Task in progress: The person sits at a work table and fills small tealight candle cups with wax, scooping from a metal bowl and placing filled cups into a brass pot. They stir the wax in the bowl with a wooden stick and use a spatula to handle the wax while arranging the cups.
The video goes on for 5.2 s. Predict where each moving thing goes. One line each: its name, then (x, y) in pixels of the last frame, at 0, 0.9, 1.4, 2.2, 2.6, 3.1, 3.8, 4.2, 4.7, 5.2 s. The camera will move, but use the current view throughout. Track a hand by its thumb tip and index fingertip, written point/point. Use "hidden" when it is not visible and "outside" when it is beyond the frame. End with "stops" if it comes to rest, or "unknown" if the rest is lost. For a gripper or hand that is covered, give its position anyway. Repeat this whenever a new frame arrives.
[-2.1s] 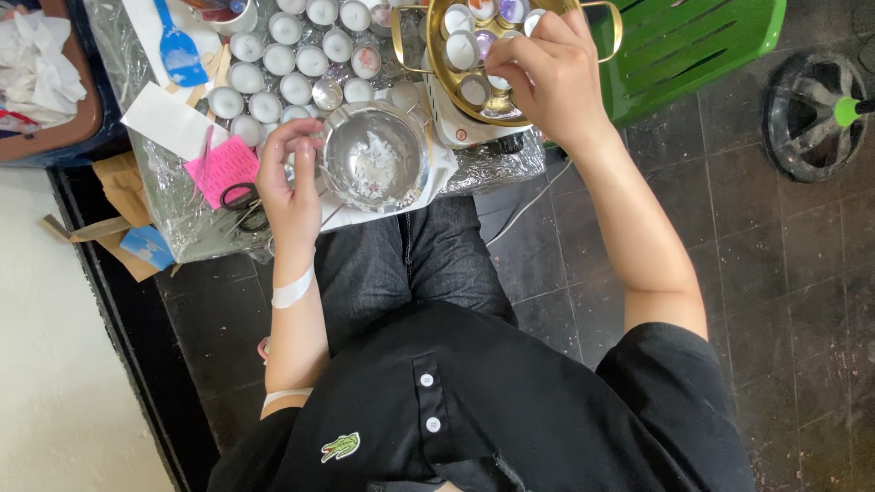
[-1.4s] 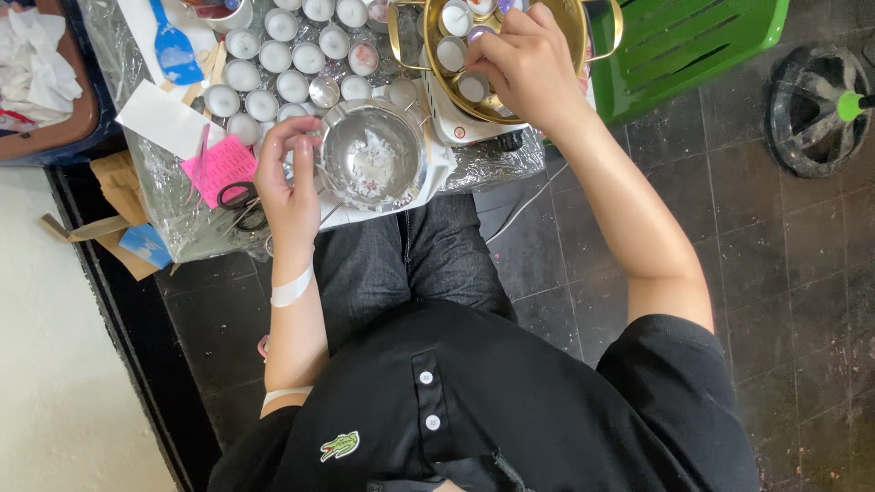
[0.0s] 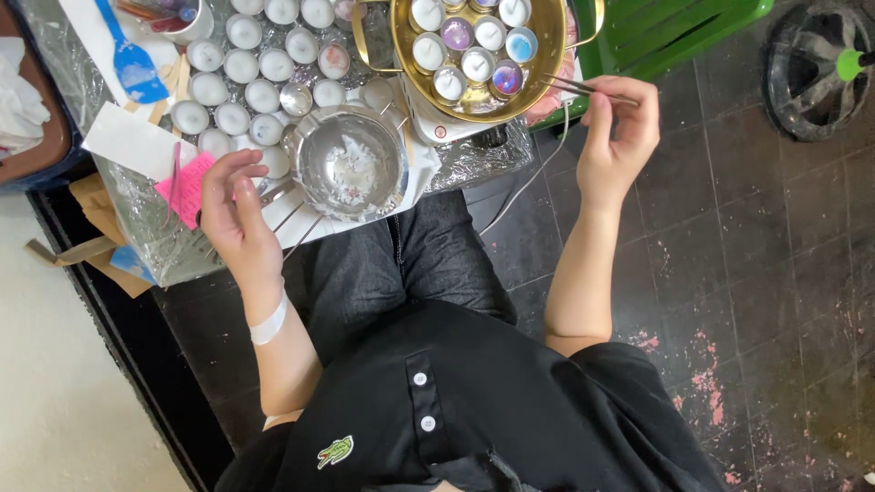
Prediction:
metal tweezers: (581, 87) (558, 5) (583, 20) (493, 35) (484, 40) (513, 54) (557, 75) (558, 73) (541, 62) (522, 72)
left hand: (245, 176)/(246, 156) (238, 180)/(239, 160) (244, 177)/(245, 157) (240, 182)/(240, 161) (240, 183)/(240, 163) (470, 207)/(475, 194) (473, 144)/(485, 147) (471, 144)/(486, 147) (467, 195)/(484, 188) (396, 237)/(417, 235)
right hand: (597, 89)/(603, 87) outside/(596, 8) (598, 19)/outside (492, 43)/(501, 33) (484, 48)/(495, 37) unknown

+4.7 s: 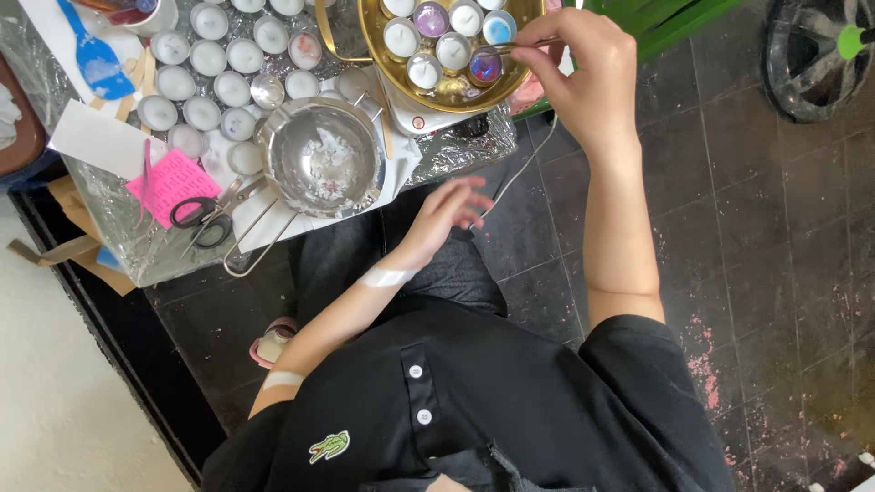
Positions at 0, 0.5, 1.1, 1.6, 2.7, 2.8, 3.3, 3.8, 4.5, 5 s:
metal tweezers: (526, 45) (509, 57) (484, 56) (520, 64) (522, 58) (523, 60) (508, 59) (453, 76) (457, 81) (470, 93)
white tealight cup: (424, 71) (424, 71) (424, 71) (424, 71) (424, 71) (424, 71) (424, 71) (424, 71) (433, 76) (446, 86)
left hand: (459, 186)/(477, 177) (387, 230)/(409, 228) (398, 233)/(417, 229) stops
right hand: (518, 49)/(531, 39) (511, 62)/(521, 51) (492, 63)/(500, 51) (529, 65)/(539, 53) (530, 62)/(539, 53) (532, 65)/(542, 54) (515, 67)/(525, 56) (467, 75)/(470, 71) (468, 79)/(474, 78) (480, 86)/(487, 87)

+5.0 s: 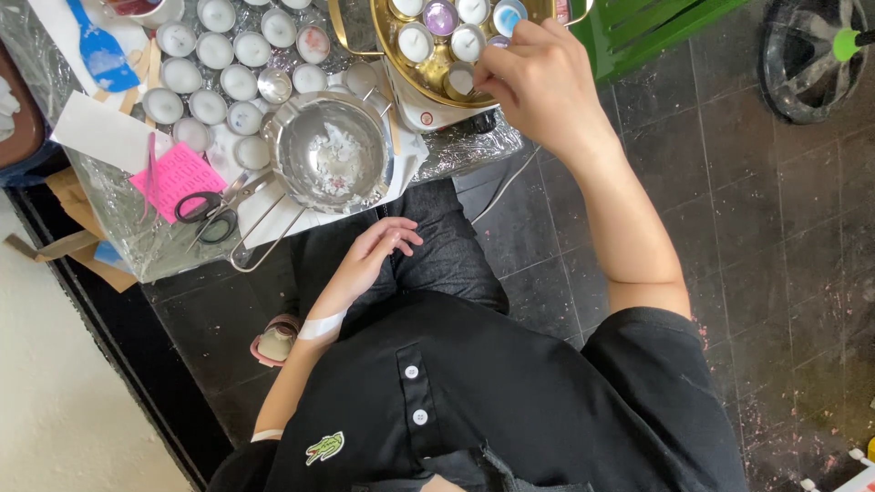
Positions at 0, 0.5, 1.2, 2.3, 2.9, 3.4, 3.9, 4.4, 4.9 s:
metal tweezers: (477, 89) (483, 92) (443, 106) (380, 143) (379, 130) (392, 130) (412, 134) (418, 135) (418, 139)
white tealight cup: (459, 81) (466, 77) (408, 92) (348, 137) (340, 123) (354, 121) (377, 130) (384, 133) (380, 136)
steel melting bowl with wire handle: (331, 152) (331, 152) (331, 152) (331, 152) (331, 152) (342, 139) stops
left hand: (396, 233)/(413, 227) (395, 234)/(412, 228) (401, 233)/(416, 226) (352, 238)/(367, 227) (329, 211)/(301, 187) (324, 221)/(296, 217) (320, 219)/(296, 221) stops
right hand: (488, 83)/(495, 83) (492, 91)/(499, 96) (468, 108)/(460, 121) (395, 135)/(395, 139) (397, 125)/(406, 128) (412, 130)/(423, 127) (432, 135)/(439, 134) (435, 135)/(438, 131) (434, 136)/(434, 136)

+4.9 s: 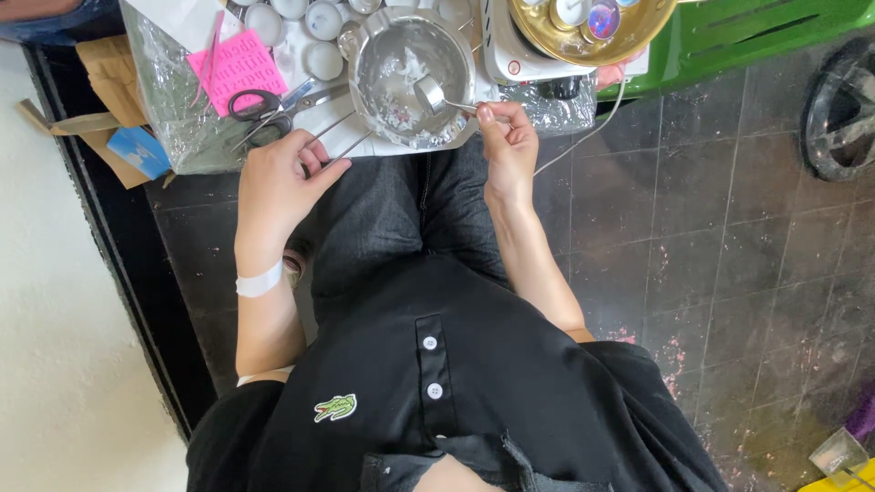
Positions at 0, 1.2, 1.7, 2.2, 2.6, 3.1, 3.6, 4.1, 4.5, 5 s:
metal tweezers: (466, 108) (443, 126) (433, 131) (441, 118) (450, 114) (464, 94) (457, 116) (472, 124) (455, 131) (458, 116)
white tealight cup: (429, 94) (426, 95) (418, 100) (424, 93) (427, 94) (422, 82) (432, 88) (455, 96) (443, 110) (439, 110)
steel melting bowl with wire handle: (412, 78) (411, 82) (413, 82) (412, 81) (410, 81) (412, 80) (391, 87) (373, 93) stops
left hand: (345, 165)/(317, 162) (345, 169)/(317, 167) (343, 163)/(309, 143) (348, 154)/(321, 134) (358, 167)/(332, 140) (359, 167)/(334, 150) (332, 168)/(307, 151) (307, 177)/(282, 153) stops
right hand: (484, 109)/(483, 109) (460, 132)/(456, 140) (458, 137)/(450, 143) (455, 122)/(455, 125) (470, 115)/(473, 118) (488, 98)/(489, 98) (474, 118)/(485, 123) (487, 129)/(487, 131) (466, 138)/(469, 137) (469, 122)/(470, 120)

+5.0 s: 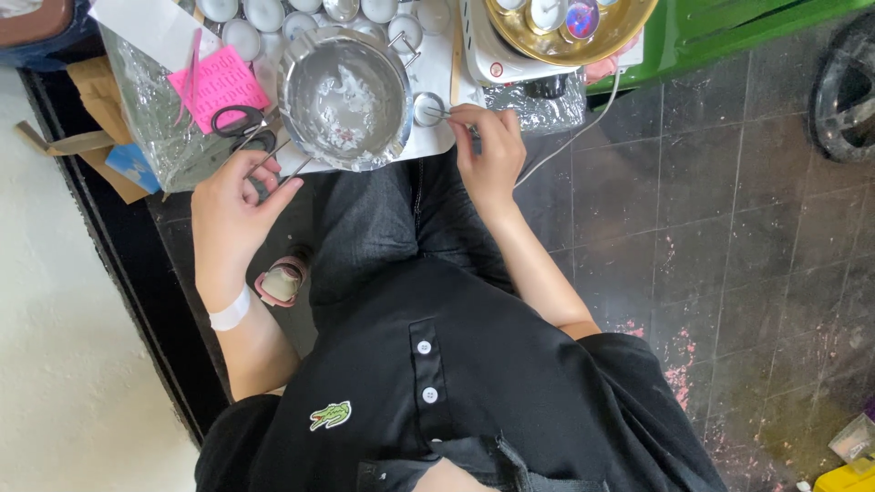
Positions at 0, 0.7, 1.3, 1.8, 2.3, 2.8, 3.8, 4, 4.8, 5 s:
metal tweezers: (444, 115) (450, 108) (450, 104) (448, 104) (444, 109) (437, 115) (463, 121) (467, 120) (421, 88) (417, 87)
white tealight cup: (427, 109) (431, 108) (430, 100) (429, 99) (427, 104) (420, 108) (411, 96) (411, 96) (401, 80) (404, 80)
steel melting bowl with wire handle: (344, 98) (341, 99) (313, 81) stops
pink tweezers: (191, 66) (191, 66) (191, 66) (169, 43) (408, 70) (422, 69) (416, 184) (433, 171) (401, 123) (402, 121)
left hand: (296, 184)/(269, 163) (292, 184)/(265, 163) (179, 117)/(165, 107) (172, 76)/(165, 70) (415, 81)/(407, 68) (420, 72)/(411, 66) (405, 209)/(416, 193) (415, 189)/(415, 171) (399, 146)/(388, 151) (400, 144)/(389, 153)
right hand: (455, 120)/(457, 118) (466, 110)/(468, 110) (464, 105)/(465, 110) (461, 110)/(461, 112) (460, 117)/(459, 120) (454, 122)/(450, 123) (474, 134)/(487, 142) (478, 129)/(488, 112) (432, 99)/(428, 85) (430, 99)/(424, 86)

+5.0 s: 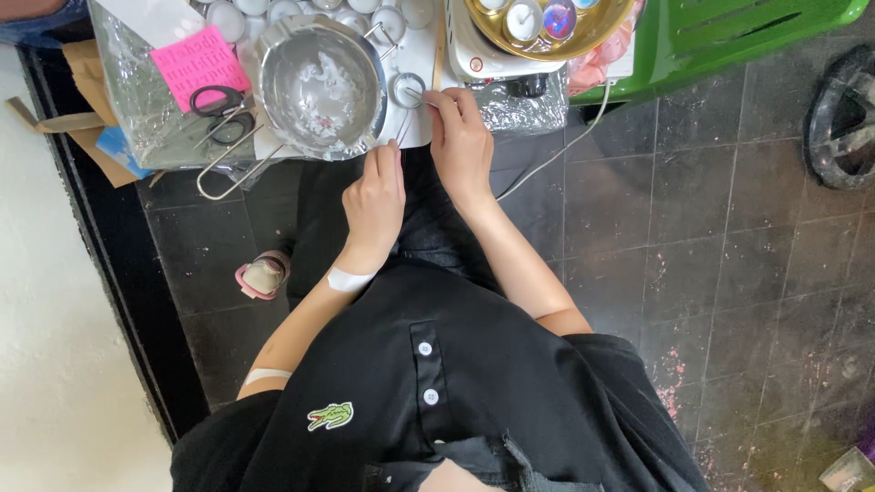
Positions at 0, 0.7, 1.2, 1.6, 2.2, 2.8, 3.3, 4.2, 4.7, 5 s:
metal tweezers: (420, 96) (423, 102) (424, 104) (425, 111) (422, 118) (421, 116) (423, 119) (423, 129) (420, 140) (407, 146)
white tealight cup: (407, 89) (410, 98) (411, 105) (409, 108) (403, 112) (404, 111) (405, 119) (400, 126) (396, 118) (396, 118)
pink tweezers: (403, 128) (406, 131) (404, 135) (406, 137) (405, 136) (387, 145) (388, 140) (395, 146) stops
left hand: (400, 151)/(389, 159) (396, 158)/(392, 147) (386, 164)/(388, 148) (387, 166)/(392, 147) (388, 162)/(390, 146) (377, 164)/(372, 158) (371, 169)/(374, 153) (375, 167)/(382, 144) stops
right hand: (432, 109)/(427, 96) (438, 111)/(433, 101) (440, 113)/(435, 104) (441, 118)/(437, 111) (438, 124)/(433, 116) (441, 119)/(437, 112) (440, 121)/(435, 113) (437, 131)/(433, 124) (416, 148)/(418, 129) (401, 149)/(404, 132)

